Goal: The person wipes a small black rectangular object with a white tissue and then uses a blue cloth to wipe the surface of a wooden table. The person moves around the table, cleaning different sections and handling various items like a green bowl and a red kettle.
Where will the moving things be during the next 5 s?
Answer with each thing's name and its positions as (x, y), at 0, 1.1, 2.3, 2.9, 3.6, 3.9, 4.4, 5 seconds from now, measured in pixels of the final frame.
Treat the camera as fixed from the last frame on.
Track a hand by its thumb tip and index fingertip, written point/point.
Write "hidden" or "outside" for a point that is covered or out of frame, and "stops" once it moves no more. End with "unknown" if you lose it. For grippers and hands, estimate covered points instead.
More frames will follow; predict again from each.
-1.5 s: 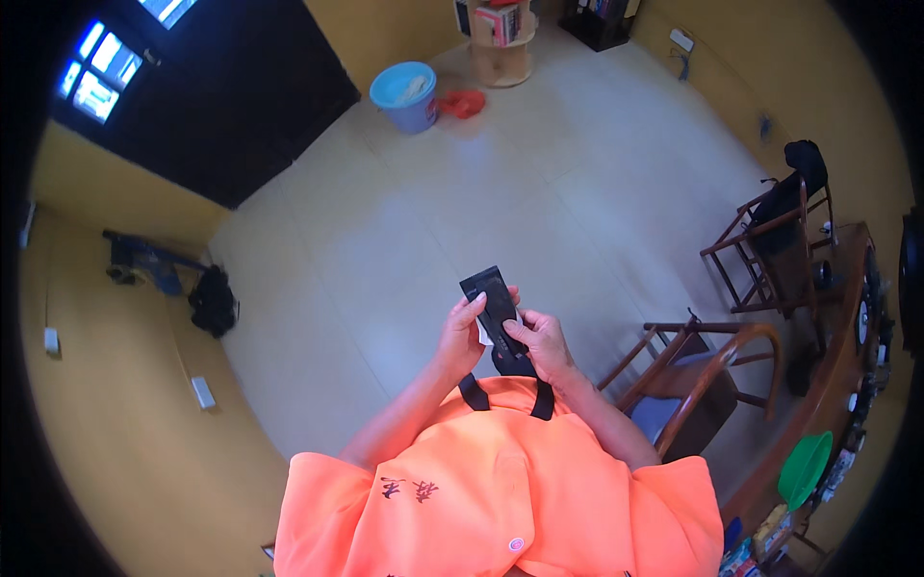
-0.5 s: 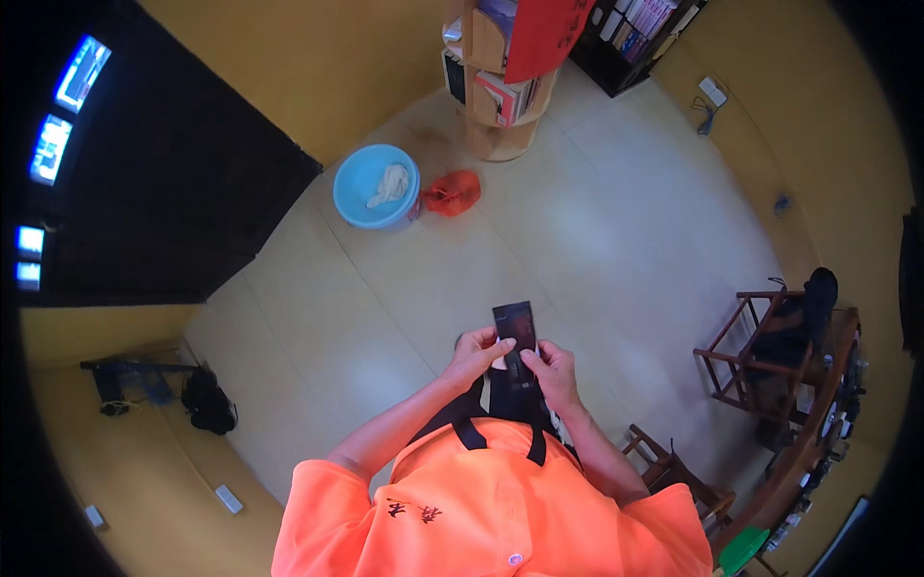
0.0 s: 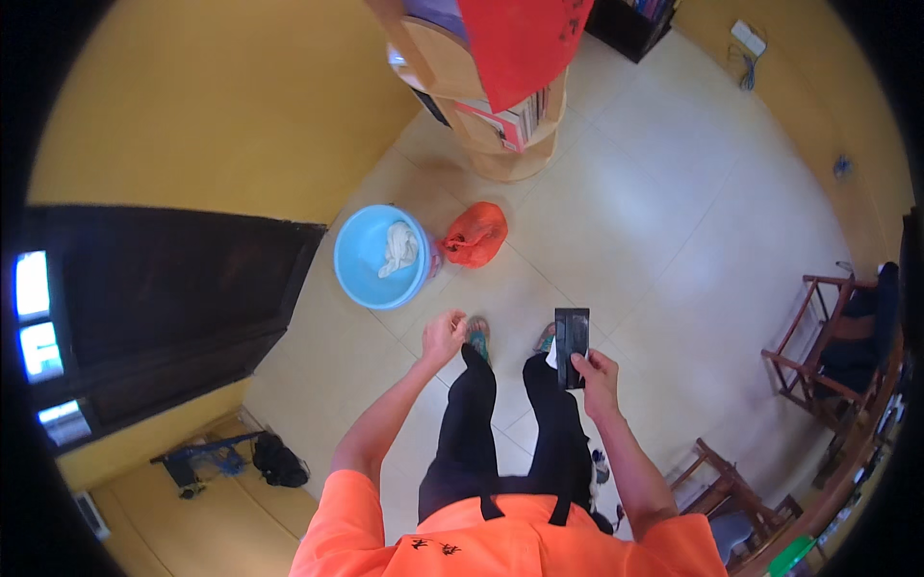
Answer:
black rectangular packet: (572, 346) (541, 347) (588, 352) (598, 322) (603, 379) (585, 381) (568, 403) (630, 425)
red plastic bag: (475, 235) (506, 277) (691, 449) (687, 443) (655, 447) (634, 453) (602, 455) (659, 378)
left hand: (463, 323)/(462, 317) (495, 245)/(501, 240) (687, 420)/(702, 410) (687, 397)/(710, 386) (661, 398)/(686, 398) (634, 391)/(657, 394) (611, 408)/(629, 408) (657, 409)/(654, 387)
right hand: (574, 357)/(572, 359) (546, 359)/(542, 363) (600, 326)/(605, 305) (606, 325)/(601, 307) (601, 322)/(594, 305) (593, 328)/(588, 311) (584, 352)/(578, 350) (628, 431)/(633, 424)

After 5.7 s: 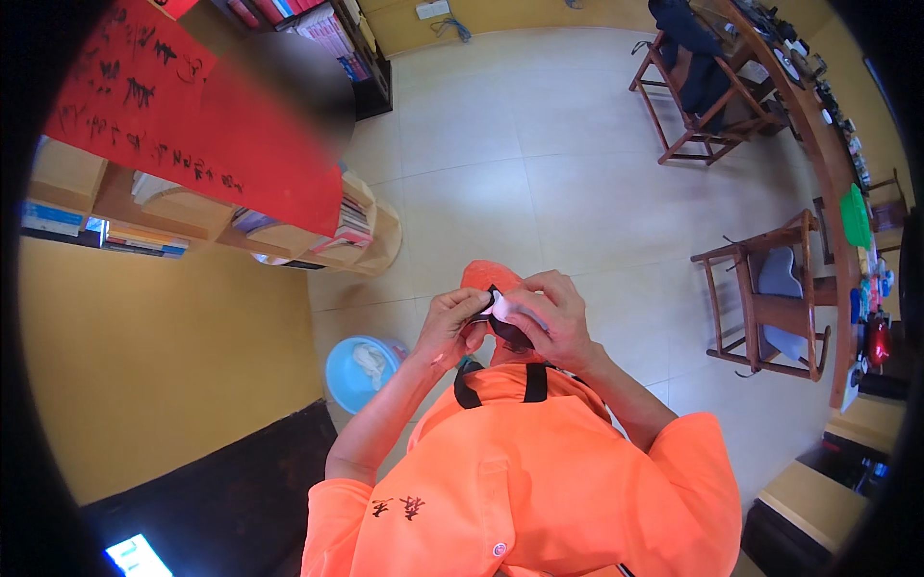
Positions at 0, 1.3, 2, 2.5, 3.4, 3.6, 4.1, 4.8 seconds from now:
black rectangular packet: (507, 325) (524, 350) (528, 360) (509, 348) (498, 331) (494, 335) (494, 336) (503, 349)
red plastic bag: (488, 280) (484, 303) (495, 296) (473, 289) (471, 295) (468, 294) (506, 321) (529, 334)
white tissue: (500, 306) (560, 319) (547, 319) (536, 314) (536, 303) (535, 311) (554, 316) (624, 561)
left hand: (481, 293)/(489, 303) (491, 318)/(495, 331) (500, 315)/(500, 324) (478, 308)/(490, 306) (490, 313)/(489, 309) (486, 315)/(482, 308) (481, 316)/(480, 304) (493, 319)/(498, 313)
right hand: (516, 313)/(517, 300) (585, 315)/(584, 303) (547, 320)/(553, 299) (537, 318)/(541, 300) (529, 314)/(529, 303) (530, 317)/(530, 303) (551, 311)/(553, 309) outside

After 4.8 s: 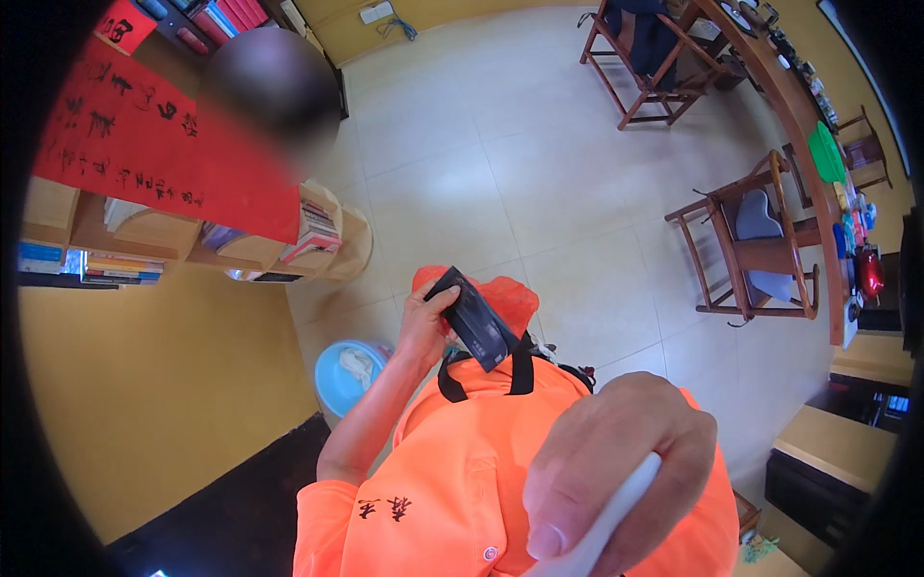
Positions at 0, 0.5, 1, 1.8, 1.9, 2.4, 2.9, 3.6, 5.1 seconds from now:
black rectangular packet: (472, 319) (473, 318) (468, 304) (457, 275) (456, 277) (454, 309) (454, 299) (460, 301) (466, 278)
red plastic bag: (497, 300) (499, 299) (495, 292) (436, 268) (436, 270) (423, 263) (427, 265) (428, 267) (511, 280)
white tissue: (606, 519) (618, 520) (511, 230) (487, 283) (485, 289) (493, 295) (484, 303) (475, 298) hidden
left hand: (456, 290)/(462, 283) (458, 289)/(463, 283) (436, 275)/(449, 276) (457, 291)/(462, 274) (458, 293)/(456, 263) (443, 272)/(450, 269) (446, 270)/(459, 272) (449, 276)/(459, 278) (434, 259)/(442, 243)
right hand: (615, 559)/(587, 555) (633, 560)/(605, 562) (519, 233)/(511, 226) (493, 279)/(483, 270) (491, 283)/(482, 274) (501, 292)/(488, 278) (488, 302)/(481, 291) (474, 301)/(466, 293) (477, 280)/(472, 267)

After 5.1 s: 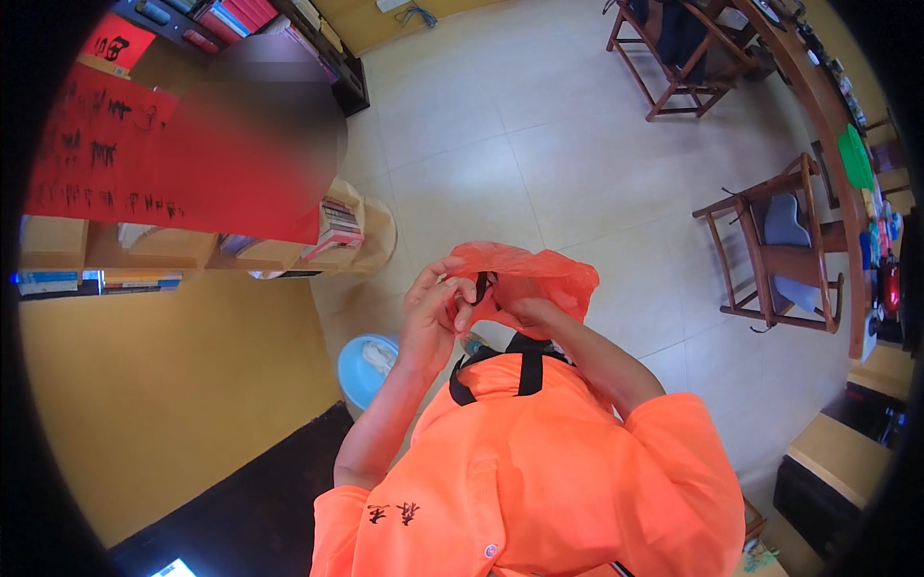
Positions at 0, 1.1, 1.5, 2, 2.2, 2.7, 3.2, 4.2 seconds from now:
red plastic bag: (531, 286) (428, 302) stops
left hand: (449, 281)/(457, 262) (412, 325)/(413, 330) (489, 225)/(492, 226) (600, 123)/(597, 128) (657, 96)/(656, 100) (767, 105)/(764, 110) (835, 120)/(833, 123) (856, 155)/(852, 155)
right hand: (496, 287)/(492, 274) (568, 327)/(565, 320) (614, 236)/(608, 234) (696, 169)/(693, 169) (725, 163)/(721, 163) (812, 140)/(808, 140) (852, 167)/(845, 180) (849, 164)/(845, 177)

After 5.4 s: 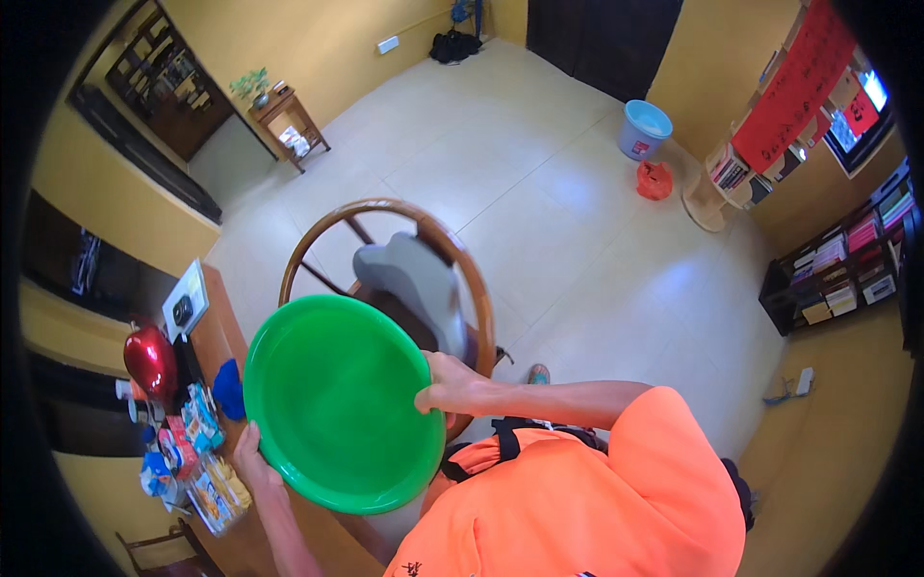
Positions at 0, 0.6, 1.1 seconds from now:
green plastic basin: (344, 404) (584, 196) (605, 151)
left hand: (253, 421)/(261, 411) (485, 176)/(490, 179) (547, 150)/(547, 153)
right hand: (421, 401)/(405, 372) (640, 227)/(628, 212) (644, 183)/(636, 176)

